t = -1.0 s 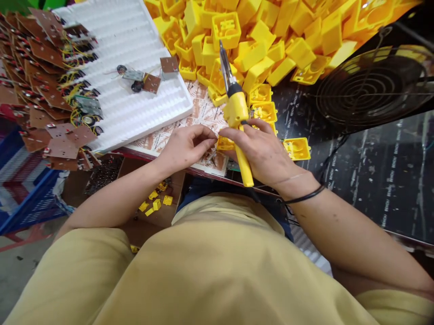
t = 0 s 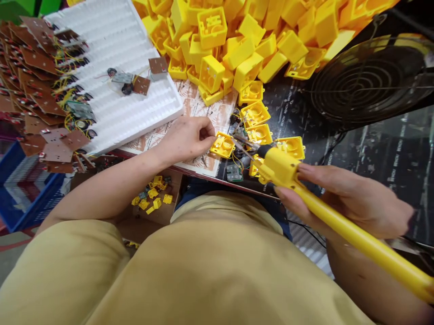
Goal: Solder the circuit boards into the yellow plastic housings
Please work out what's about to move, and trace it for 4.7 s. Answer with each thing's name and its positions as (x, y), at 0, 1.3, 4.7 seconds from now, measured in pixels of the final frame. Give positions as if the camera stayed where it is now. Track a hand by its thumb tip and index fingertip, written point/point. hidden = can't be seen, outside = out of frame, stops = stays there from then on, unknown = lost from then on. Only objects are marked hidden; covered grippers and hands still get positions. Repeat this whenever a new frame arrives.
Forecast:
yellow soldering gun: (279, 168) hidden (355, 130)
left hand: (211, 139)/(212, 141) (214, 136)/(206, 141) (217, 159)/(220, 132)

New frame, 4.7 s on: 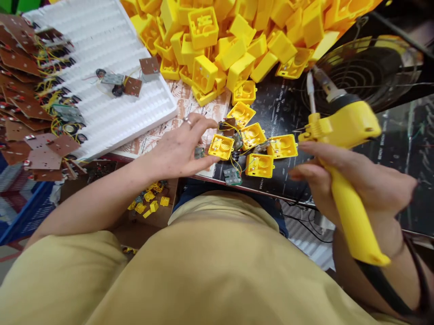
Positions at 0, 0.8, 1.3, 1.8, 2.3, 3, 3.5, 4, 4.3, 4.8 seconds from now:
yellow soldering gun: (344, 128) (249, 145) (265, 154) outside outside (312, 111) (311, 142) (291, 140) (337, 142) (322, 138)
yellow plastic housing: (221, 146) (184, 157) hidden hidden hidden hidden hidden hidden hidden hidden
yellow plastic housing: (260, 165) (195, 185) hidden hidden hidden hidden hidden hidden hidden hidden
yellow plastic housing: (283, 146) (220, 169) hidden hidden hidden hidden hidden hidden hidden hidden
yellow plastic housing: hidden hidden hidden hidden hidden hidden (229, 157) (227, 163) (234, 164) (236, 164)
yellow plastic housing: hidden hidden hidden hidden hidden (293, 123) (286, 163) (287, 160) (288, 158) (286, 166)
yellow plastic housing: hidden hidden hidden hidden hidden (254, 94) (242, 102) stops
left hand: (213, 160)/(215, 132) (176, 195)/(183, 164) (173, 197)/(170, 192) (200, 202)/(203, 203) (265, 76)/(261, 48) (237, 143)/(238, 135) (225, 148)/(241, 142) (224, 171)/(228, 149) (223, 163)/(240, 149) (212, 146)/(210, 120)
right hand: (296, 173)/(307, 146) (210, 192)/(213, 164) (226, 189)/(236, 176) (342, 186)/(360, 179) (363, 179)/(344, 180) (291, 142)/(283, 135) (277, 176)/(276, 164) (257, 173)/(267, 158) (281, 172)/(295, 155) (270, 178)/(279, 158)

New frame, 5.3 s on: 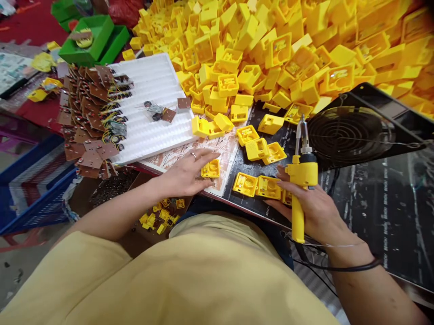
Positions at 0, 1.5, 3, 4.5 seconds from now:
yellow soldering gun: (303, 174) (349, 176) (271, 199) (291, 198)
yellow plastic housing: (211, 168) (231, 175) stops
yellow plastic housing: (288, 195) (301, 195) stops
green circuit board with wires: hidden (180, 95) (217, 174) hidden
left hand: (210, 180)/(222, 159) (173, 69)/(171, 81) (224, 164)/(225, 166) (223, 166)/(223, 168)
right hand: (269, 197)/(271, 183) (281, 194)/(300, 176) (274, 216)/(275, 217) (294, 219)/(300, 199)

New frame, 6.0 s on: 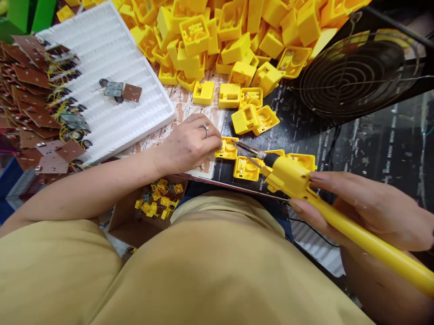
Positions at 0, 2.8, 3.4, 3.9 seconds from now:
yellow soldering gun: (289, 178) (339, 130) (366, 124) (300, 141)
green circuit board with wires: (114, 88) hidden (288, 168) (211, 180)
left hand: (217, 145)/(216, 150) (257, 153)/(240, 128) (261, 167)/(269, 150) (235, 161)/(236, 158)
right hand: (296, 201)/(297, 178) (254, 176)/(260, 155) (280, 164)/(319, 149) (249, 184)/(261, 163)

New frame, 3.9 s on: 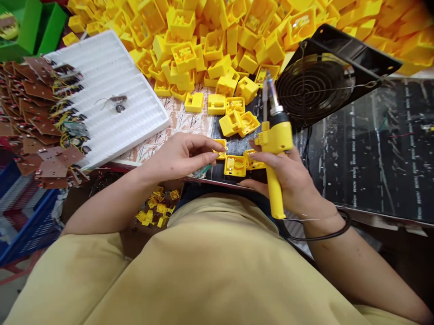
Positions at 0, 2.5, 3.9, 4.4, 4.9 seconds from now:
yellow soldering gun: (275, 138) (292, 178) (303, 174) (297, 176) hidden
yellow plastic housing: (219, 149) (220, 140) stops
left hand: (222, 157)/(224, 155) (214, 160)/(212, 165) (210, 159)/(222, 151) (216, 151)/(219, 155) (218, 152)/(216, 155)
right hand: (238, 179)/(245, 158) (290, 199)/(303, 194) (309, 187)/(318, 164) (303, 194)/(311, 172) unknown

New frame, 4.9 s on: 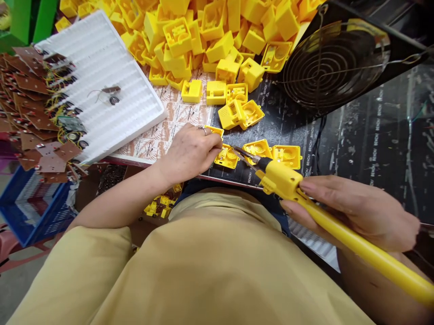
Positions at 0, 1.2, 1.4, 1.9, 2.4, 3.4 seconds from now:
yellow soldering gun: hidden hidden (312, 128) (285, 129) (307, 126) (299, 125)
yellow plastic housing: (215, 134) (210, 139) (215, 143) hidden hidden hidden
yellow plastic housing: hidden hidden hidden (253, 155) (275, 157) (257, 164)
small brown board with buzzer: (112, 93) (112, 93) (112, 93) (112, 93) (112, 93) (118, 76)
left hand: (216, 147)/(214, 150) (220, 154)/(220, 138) (220, 173)/(231, 147) (196, 157)/(194, 123) (215, 157)/(234, 135) (119, 80)/(122, 79)

